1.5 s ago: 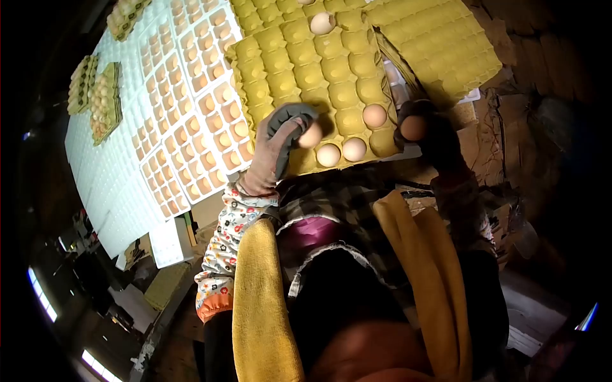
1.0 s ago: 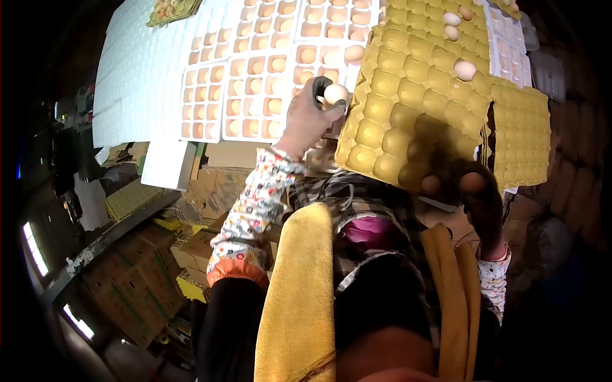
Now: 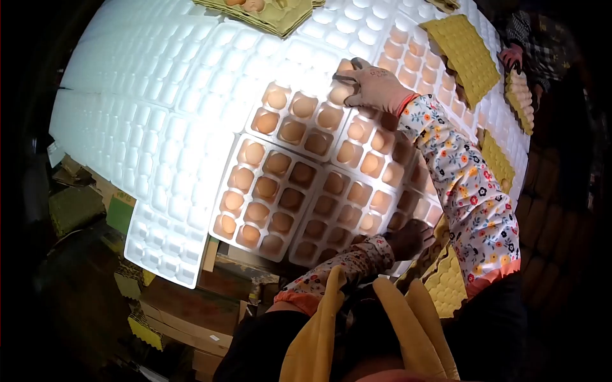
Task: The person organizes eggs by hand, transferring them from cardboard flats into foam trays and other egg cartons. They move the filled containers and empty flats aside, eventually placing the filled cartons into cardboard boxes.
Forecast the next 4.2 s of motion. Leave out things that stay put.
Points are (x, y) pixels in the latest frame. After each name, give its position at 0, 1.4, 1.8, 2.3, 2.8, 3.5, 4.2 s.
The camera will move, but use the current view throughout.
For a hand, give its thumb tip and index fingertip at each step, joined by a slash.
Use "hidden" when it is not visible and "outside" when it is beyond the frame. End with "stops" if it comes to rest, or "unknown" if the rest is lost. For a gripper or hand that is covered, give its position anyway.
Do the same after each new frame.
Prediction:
yellow cardboard egg flat: (446, 282) (446, 282) (446, 282) (458, 269) (477, 268) (486, 254) (492, 270)
yellow cardboard egg flat: hidden hidden hidden hidden (453, 300) (459, 275) (446, 278)
large pale egg: hidden (485, 239) (480, 211) stops
left hand: (423, 248)/(429, 240) (407, 226)/(413, 208) (420, 244)/(427, 224) (467, 276)/(471, 252) (494, 268)/(492, 254) (445, 260)/(439, 246) (434, 273)/(422, 266)
right hand: (349, 97)/(341, 75) (491, 257)/(505, 246) (507, 218)/(504, 207) (476, 290)/(485, 279) (492, 287)/(496, 275) (485, 289)/(487, 288) (472, 290)/(469, 278)

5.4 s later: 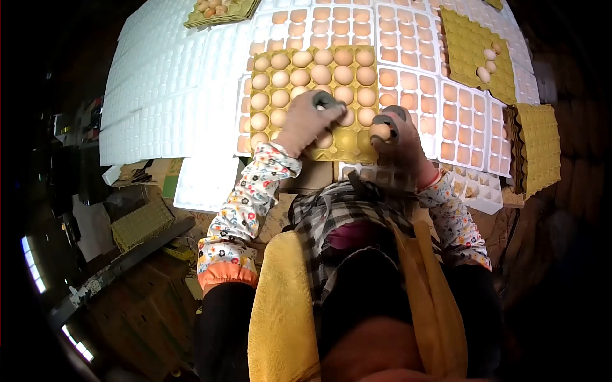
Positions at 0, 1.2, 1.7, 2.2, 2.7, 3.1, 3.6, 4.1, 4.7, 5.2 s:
handful of eggs: (327, 107) (262, 122) (214, 158) (204, 113) (213, 135) (213, 135) hidden hidden hidden hidden
handful of eggs: (382, 132) (449, 137) (339, 96) (223, 114) (227, 118) (227, 118) hidden hidden hidden hidden
brown egg: hidden hidden hidden hidden (327, 115) (474, 69) (468, 56) stops
handful of eggs: hidden hidden hidden hidden hidden (261, 118) (226, 132) (249, 101) (190, 134) hidden
handful of eggs: hidden hidden hidden hidden hidden hidden (319, 135) (323, 123) (215, 111) (208, 92)
left hand: (332, 111)/(329, 107) (271, 114)/(282, 109) (219, 162)/(205, 159) (207, 118)/(199, 108) (252, 120)/(249, 99) (266, 138)/(261, 112) (225, 123)/(235, 116) (250, 112)/(249, 88) (193, 154)/(195, 136) (196, 104)/(190, 94)
right hand: (376, 139)/(380, 120) (438, 130)/(443, 122) (315, 89)/(311, 79) (209, 109)/(212, 101) (317, 124)/(318, 102) (458, 66)/(463, 62) (322, 139)/(320, 123) (309, 127)/(313, 108) (220, 117)/(215, 101) (214, 99)/(211, 85)

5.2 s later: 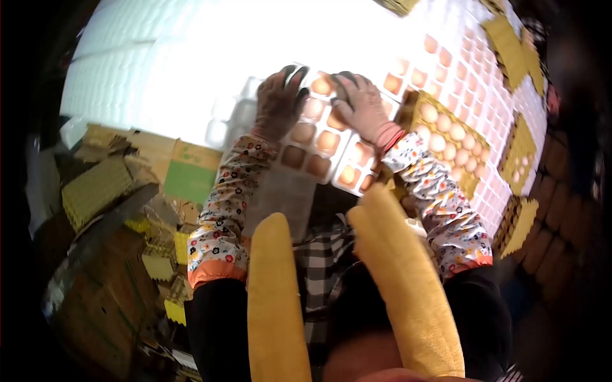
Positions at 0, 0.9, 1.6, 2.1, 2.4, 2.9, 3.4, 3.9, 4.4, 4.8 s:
handful of eggs: hidden (443, 122) (468, 144) (313, 44) (331, 44) (360, 46) (360, 46) hidden hidden hidden
handful of eggs: hidden (483, 180) (469, 162) (454, 143) (365, 62) hidden hidden hidden hidden hidden
handful of eggs: hidden hidden hidden hidden hidden hidden (478, 136) (473, 146) (472, 142) (404, 135)
handful of eggs: hidden hidden hidden hidden hidden hidden (485, 153) (500, 170) (501, 179) (484, 170)
left hand: (303, 93)/(299, 72) (430, 126)/(435, 104) (455, 144)/(450, 121) (318, 53)/(309, 50) (335, 56)/(340, 42) (343, 27)/(343, 11) (479, 147)/(482, 127) (478, 156)/(471, 136) (463, 161)/(460, 149) (412, 154)/(403, 129)
right hand: (339, 104)/(339, 79) (478, 186)/(478, 169) (459, 180)/(467, 159) (453, 152)/(455, 127) (372, 71)/(364, 53) (394, 87)/(399, 62) (486, 159)/(487, 140) (507, 162)/(503, 154) (500, 184)/(500, 167) (484, 177)/(490, 160)

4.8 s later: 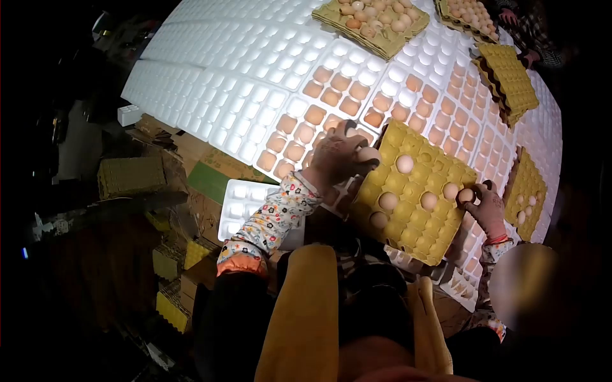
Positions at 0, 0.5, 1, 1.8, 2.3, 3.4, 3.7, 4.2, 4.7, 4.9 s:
yellow cardboard egg flat: (413, 193) (413, 193) (413, 193) (413, 193) (413, 193) (413, 193) (424, 181) (487, 217) (530, 273) (536, 272)
yellow cardboard egg flat: hidden hidden hidden hidden hidden hidden hidden (430, 218) (437, 204) (436, 201)
handful of eggs: (362, 148) (332, 59) (346, 50) hidden hidden hidden hidden hidden hidden hidden
handful of eggs: (467, 196) (358, 70) (369, 58) hidden hidden hidden hidden hidden hidden hidden
handful of eggs: hidden hidden hidden (416, 166) (394, 191) hidden hidden hidden hidden hidden
handful of eggs: hidden hidden hidden (435, 202) (452, 191) hidden hidden hidden hidden hidden
left hand: (370, 164)/(362, 143) (335, 65)/(336, 58) (349, 51)/(347, 41) (410, 171)/(421, 156) (392, 212)/(400, 189) (433, 69)/(432, 58) (381, 126)/(376, 108) (418, 198)/(419, 173) (401, 218)/(403, 193) (403, 215)/(405, 191)
right hand: (467, 202)/(473, 185) (351, 74)/(359, 64) (365, 60)/(375, 59) (436, 209)/(440, 191) (450, 197)/(455, 179) (443, 70)/(444, 65) (475, 183)/(480, 175) (509, 273)/(511, 264) (553, 292)/(559, 286) (535, 278)/(547, 272)

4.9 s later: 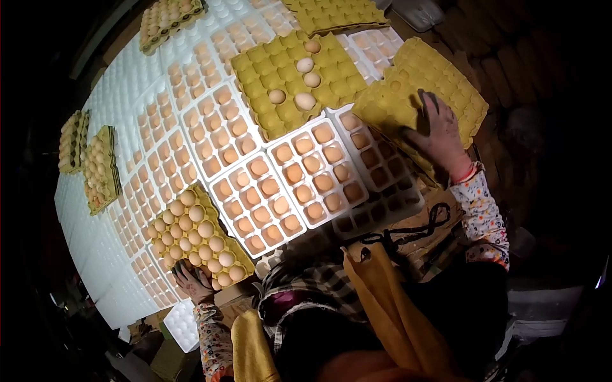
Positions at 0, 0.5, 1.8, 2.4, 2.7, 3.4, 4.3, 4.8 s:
yellow cardboard egg flat: (198, 239) (193, 247) (149, 276) (154, 269) stops
handful of eggs: hidden hidden hidden (151, 296) (139, 296) (137, 291) hidden hidden
handful of eggs: hidden hidden hidden hidden hidden hidden (124, 287) (116, 275)
handful of eggs: hidden hidden hidden hidden hidden hidden (136, 275) (128, 264)
left hand: (200, 270)/(180, 261) (200, 270)/(179, 264) (162, 313)/(150, 302) (145, 305)/(140, 294) (146, 296)/(137, 283) (142, 306)/(134, 293) (130, 284)/(124, 273) (118, 271)/(114, 261)
right hand: (421, 117)/(428, 88) (404, 145)/(407, 116) (158, 307)/(148, 292) (156, 303)/(151, 293) (141, 302)/(137, 290) (138, 297)/(137, 288) (140, 278)/(130, 271) (129, 266)/(128, 258)

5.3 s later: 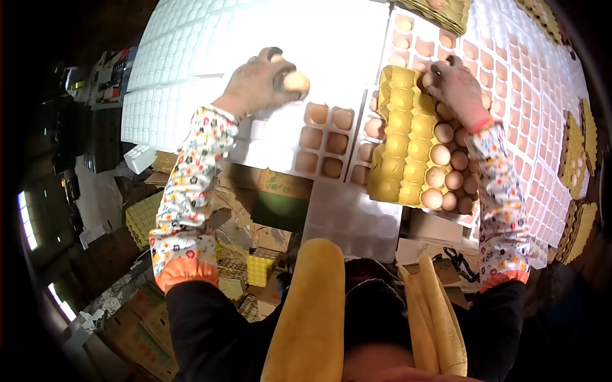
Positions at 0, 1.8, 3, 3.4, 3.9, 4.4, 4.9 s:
handful of eggs: (292, 78) (347, 122) hidden hidden hidden hidden hidden
handful of eggs: hidden (426, 189) (311, 42) (319, 45) (328, 49) stops
handful of eggs: hidden (459, 185) (357, 52) (365, 58) stops
handful of eggs: hidden hidden hidden hidden (449, 74) (457, 88) (476, 101)
handful of eggs: hidden hidden hidden hidden (493, 136) (516, 125) (522, 128)
left hand: (295, 97)/(296, 68) (446, 166)/(433, 158) (320, 37)/(313, 31) (356, 35)/(352, 22) (451, 65)/(450, 63) (469, 100)/(461, 78) (490, 105)/(490, 96)
right hand: (425, 85)/(431, 72) (461, 199)/(467, 180) (353, 56)/(350, 45) (391, 66)/(392, 47) (492, 139)/(490, 126) (517, 118)/(511, 103) (525, 134)/(523, 113)

